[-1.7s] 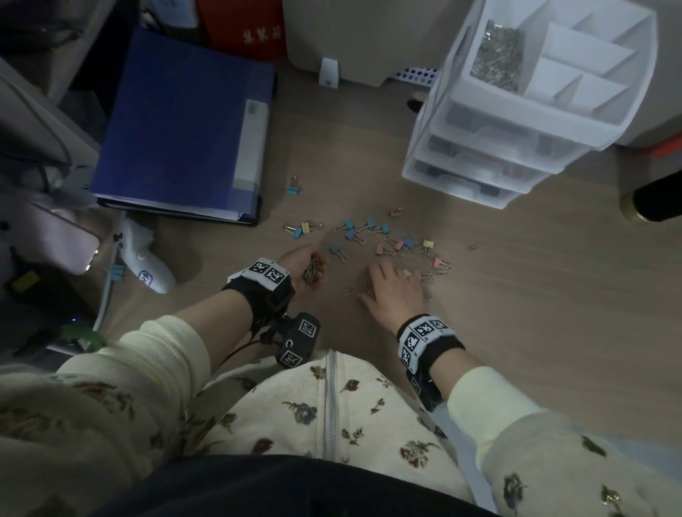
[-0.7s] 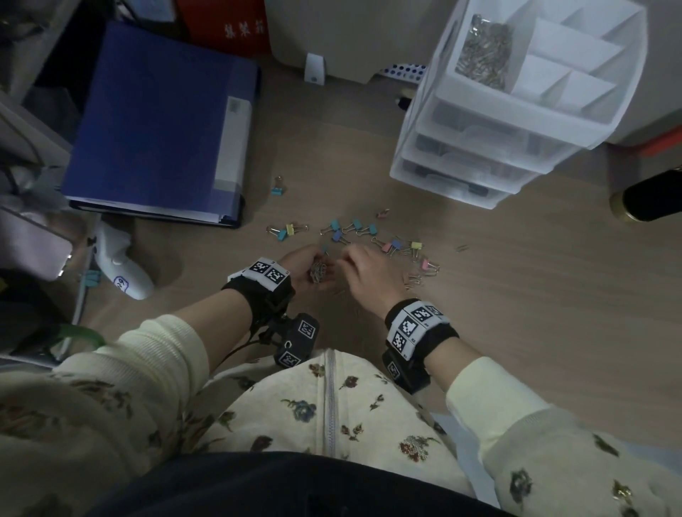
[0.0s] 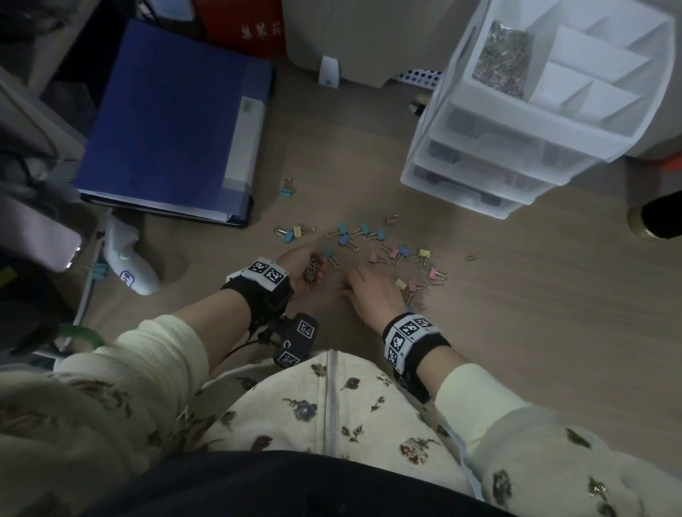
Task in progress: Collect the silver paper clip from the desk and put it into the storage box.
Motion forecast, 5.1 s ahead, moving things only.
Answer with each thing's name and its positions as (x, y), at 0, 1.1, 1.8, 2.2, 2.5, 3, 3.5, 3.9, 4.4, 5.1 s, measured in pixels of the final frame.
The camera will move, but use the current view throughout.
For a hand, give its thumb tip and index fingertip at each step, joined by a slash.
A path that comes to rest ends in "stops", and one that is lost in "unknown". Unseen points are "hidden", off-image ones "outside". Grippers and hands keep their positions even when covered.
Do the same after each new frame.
bunch of silver paper clips: (312, 269) (328, 268) (332, 268) (326, 271) (323, 270) (410, 170) (532, 32) hidden hidden hidden
left hand: (318, 252)/(324, 260) (344, 253)/(353, 254) (345, 253)/(347, 259) (342, 241)/(335, 255) (339, 242)/(335, 250) (464, 76)/(455, 82) outside outside (463, 83)/(493, 100) (358, 238)/(373, 247)
right hand: (343, 288)/(351, 277) (342, 249)/(345, 251) (365, 250)/(362, 243) (390, 276)/(384, 272) (388, 275)/(379, 271) (400, 236)/(398, 248) (414, 223)/(401, 226) (406, 231)/(395, 236) (412, 269)/(402, 267) (410, 304)/(432, 294)

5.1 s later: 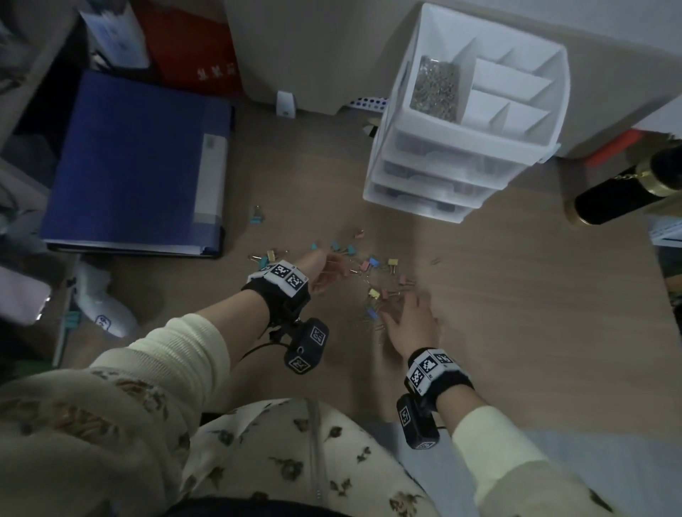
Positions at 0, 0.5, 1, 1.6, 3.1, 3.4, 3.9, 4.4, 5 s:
left hand: (329, 255)/(344, 262) (322, 258)/(335, 266) (336, 260)/(348, 267) (340, 256)/(347, 267) (342, 257)/(348, 266) (343, 256)/(350, 264) (344, 249)/(358, 255) (336, 256)/(342, 265) (340, 256)/(350, 263)
right hand: (385, 311)/(404, 298) (390, 303)/(391, 301) (380, 280)/(381, 286) (383, 255)/(384, 247) (381, 271)/(380, 259) (390, 256)/(392, 254) (339, 260)/(332, 257) (403, 254)/(404, 249) (403, 265)/(406, 264)

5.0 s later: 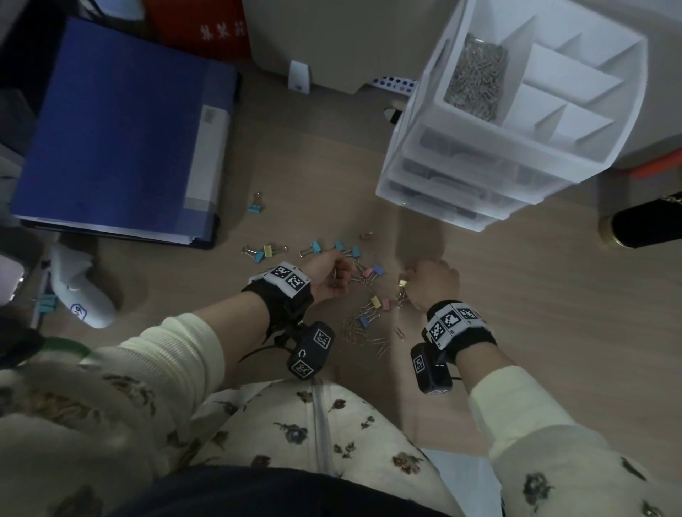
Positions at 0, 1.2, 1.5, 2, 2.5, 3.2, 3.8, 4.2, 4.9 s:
bunch of silver paper clips: hidden hidden hidden (334, 277) (335, 278) (339, 276) (334, 275) (318, 266) (311, 268)
left hand: (343, 258)/(354, 269) (332, 257)/(338, 268) (336, 261)/(340, 266) (342, 263)/(346, 268) (341, 258)/(355, 267) (346, 261)/(356, 266) (343, 257)/(351, 269) (325, 248)/(337, 260) (316, 250)/(328, 262)
right hand: (411, 274)/(415, 272) (375, 264)/(381, 267) (354, 257)/(353, 258) (417, 257)/(416, 252) (437, 272)/(445, 274) (411, 262)/(408, 254) (409, 241)/(407, 238) (412, 236)/(419, 239) (403, 231)/(411, 228)

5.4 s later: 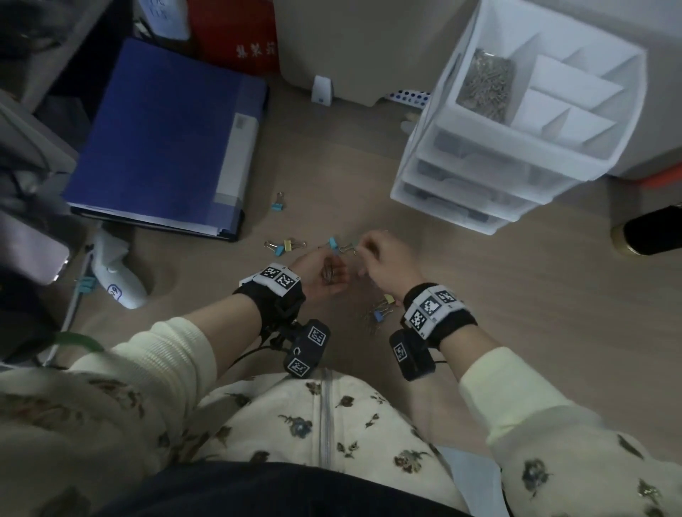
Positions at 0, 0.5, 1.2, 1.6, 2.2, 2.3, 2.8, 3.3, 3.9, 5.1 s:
bunch of silver paper clips: (329, 273) (295, 297) (266, 300) (278, 297) (299, 297) (301, 295) (321, 287) (326, 281) (323, 275) (322, 276)
pink binder clip: hidden hidden hidden hidden hidden (373, 273) (373, 273) (373, 273) (387, 268) (383, 270)
left hand: (338, 253)/(347, 262) (306, 282)/(308, 290) (278, 285)/(282, 293) (286, 281)/(292, 288) (310, 281)/(310, 286) (310, 280)/(311, 284) (329, 270)/(335, 277) (334, 261)/(340, 272) (334, 254)/(338, 266) (335, 254)/(336, 264)
right hand: (358, 245)/(359, 249) (353, 287)/(349, 283) (342, 296)/(342, 291) (332, 298)/(341, 304) (367, 274)/(362, 268) (387, 277)/(388, 266) (387, 282)/(394, 285) (388, 284)/(392, 274) (383, 272)/(387, 272) (381, 264)/(382, 262)

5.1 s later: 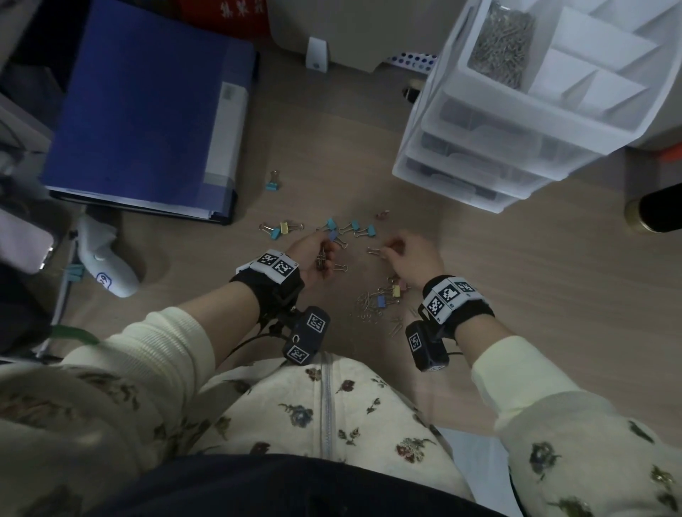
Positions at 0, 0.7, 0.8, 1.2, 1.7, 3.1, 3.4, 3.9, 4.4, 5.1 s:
bunch of silver paper clips: (321, 260) (323, 263) (323, 264) (323, 267) (320, 264) (319, 278) (316, 285) (302, 286) (306, 282) (312, 278)
yellow binder clip: (396, 290) (393, 292) (393, 290) (395, 281) (397, 271) hidden hidden (385, 263) stops
pink binder clip: (385, 253) (368, 249) stops
left hand: (334, 236)/(335, 248) (334, 237)/(338, 253) (334, 238)/(338, 253) (335, 237)/(337, 255) (331, 241)/(333, 252) (328, 262)/(336, 267) (328, 268)/(334, 273) (320, 262)/(314, 270) (333, 280)/(332, 267) (317, 269)/(333, 263)
right hand: (382, 247)/(384, 244) (375, 301)/(377, 282) (376, 300)/(381, 285) (383, 297)/(389, 292) (392, 255)/(389, 253) (342, 275)/(343, 274) (342, 274)/(336, 271) (350, 324)/(376, 284) (368, 294)/(375, 288) (342, 290)/(364, 276)

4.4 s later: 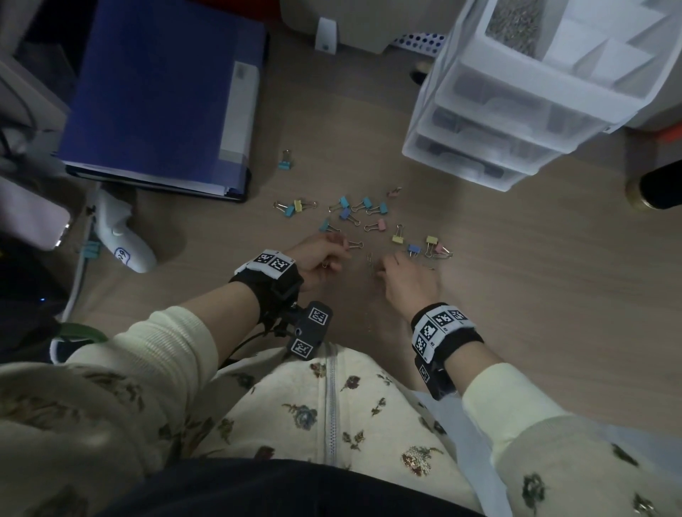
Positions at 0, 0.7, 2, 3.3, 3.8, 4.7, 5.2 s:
bunch of silver paper clips: (322, 257) (328, 253) (341, 249) (350, 244) (343, 244) (340, 236) (343, 251)
blue binder clip: hidden hidden hidden hidden (412, 283) (385, 242) (385, 242)
left hand: (348, 255)/(348, 242) (332, 244)/(348, 238) (352, 231)/(358, 238) (360, 222)/(372, 231) (353, 228)/(359, 236) (352, 213)/(357, 226) (354, 237)/(363, 244)
right hand: (382, 270)/(388, 265) (357, 266)/(376, 253) (374, 237)/(366, 230) (373, 234)/(368, 227) (408, 288)/(410, 273) (412, 244)/(407, 240) (386, 308)/(396, 271)

